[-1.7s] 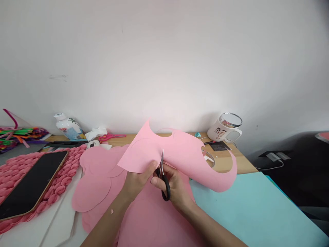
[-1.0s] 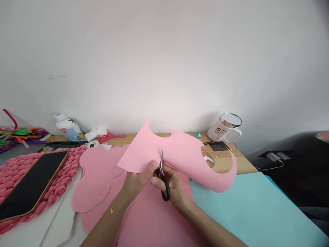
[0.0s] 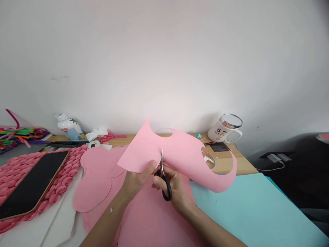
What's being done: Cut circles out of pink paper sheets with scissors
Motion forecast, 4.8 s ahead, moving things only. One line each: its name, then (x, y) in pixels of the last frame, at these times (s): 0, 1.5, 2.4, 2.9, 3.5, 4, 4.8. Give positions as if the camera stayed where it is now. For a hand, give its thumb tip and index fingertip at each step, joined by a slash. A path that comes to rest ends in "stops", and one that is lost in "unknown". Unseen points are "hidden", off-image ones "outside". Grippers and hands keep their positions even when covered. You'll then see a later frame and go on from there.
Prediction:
left hand: (155, 162)/(155, 172) (155, 163)/(157, 167) (154, 164)/(155, 168) (154, 164)/(157, 161) (155, 164)/(156, 172) (154, 163)/(154, 173) (155, 164)/(157, 172)

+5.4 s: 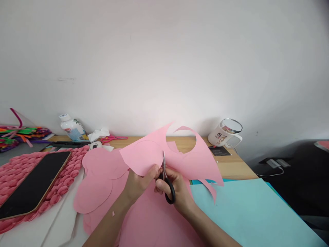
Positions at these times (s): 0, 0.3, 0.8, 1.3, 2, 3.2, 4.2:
pink paper sheet with holes: (181, 161) (182, 163) (185, 170) (185, 170) (185, 172) (183, 173) (186, 185)
left hand: (160, 166)/(160, 183) (158, 165)/(157, 182) (157, 168)/(158, 171) (160, 168)/(161, 180) (155, 166)/(153, 171) (159, 166)/(157, 177) (151, 164)/(147, 167)

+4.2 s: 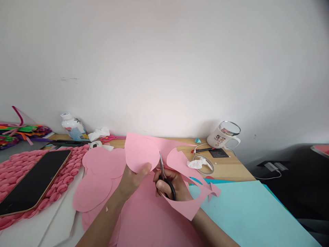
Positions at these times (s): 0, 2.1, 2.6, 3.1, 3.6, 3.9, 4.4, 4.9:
pink paper sheet with holes: (185, 185) (175, 172) (171, 189) (172, 182) (176, 175) stops
left hand: (151, 164)/(147, 167) (154, 160)/(154, 169) (148, 156)/(146, 167) (149, 154)/(154, 159) (155, 158)/(155, 168) (158, 162)/(154, 175) (157, 165)/(156, 171) (156, 163)/(157, 170)
right hand: (154, 183)/(158, 187) (156, 182)/(151, 181) (168, 183)/(159, 190) (165, 179)/(157, 188) (157, 177)/(151, 183) (157, 175)/(151, 184) (155, 178)/(155, 182) (153, 178)/(153, 179)

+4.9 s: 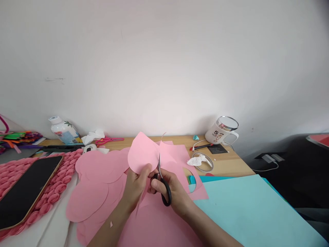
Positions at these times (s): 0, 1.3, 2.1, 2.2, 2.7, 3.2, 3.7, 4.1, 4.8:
black-handled scissors: (161, 180) (161, 183) (162, 183) (162, 183) (162, 182) (181, 163) (160, 183) (162, 180) (164, 179)
pink paper sheet with holes: (175, 174) (163, 189) (164, 193) stops
rounded pink paper cutout: (143, 153) (135, 147) (139, 147) (138, 147) (134, 146) (146, 156) (133, 155) (141, 159) (144, 161)
left hand: (152, 165)/(154, 173) (139, 156)/(143, 168) (141, 157)/(144, 170) (141, 157)/(144, 170) (137, 155)/(141, 167) (158, 168)/(161, 173) (146, 157)/(151, 167) (154, 163)/(156, 177) (154, 166)/(156, 183)
right hand: (150, 182)/(150, 183) (148, 191)/(154, 191) (152, 190)/(156, 192) (152, 189)/(156, 193) (153, 189)/(157, 190) (167, 162)/(170, 165) (149, 196)/(151, 186) (153, 191)/(157, 179) (152, 188)/(160, 180)

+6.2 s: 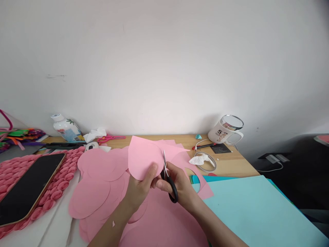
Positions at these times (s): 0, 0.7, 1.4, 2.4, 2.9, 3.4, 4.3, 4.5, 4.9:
right hand: (157, 186)/(159, 178) (156, 187)/(160, 180) (155, 189)/(160, 181) (153, 188)/(159, 190) (153, 187)/(158, 182) (154, 184)/(157, 180) (154, 183)/(163, 183) (154, 182)/(163, 181) (154, 181)/(160, 178)

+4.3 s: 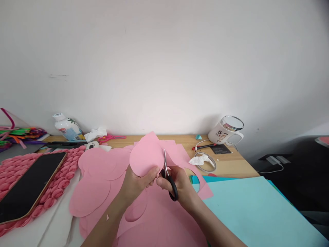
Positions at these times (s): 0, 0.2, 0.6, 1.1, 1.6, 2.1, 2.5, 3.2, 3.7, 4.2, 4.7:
left hand: (158, 168)/(155, 176) (157, 168)/(152, 178) (155, 167)/(150, 178) (157, 167)/(155, 179) (157, 166)/(154, 179) (155, 166)/(152, 177) (155, 165)/(151, 180) (157, 166)/(153, 179) (156, 166)/(152, 181) (155, 166)/(150, 181) (155, 165)/(149, 181)
right hand: (154, 182)/(162, 182) (154, 181)/(162, 181) (154, 181)/(160, 178) (155, 183)/(155, 169) (155, 181)/(159, 177) (154, 180)/(159, 177) (153, 183)/(157, 180) stops

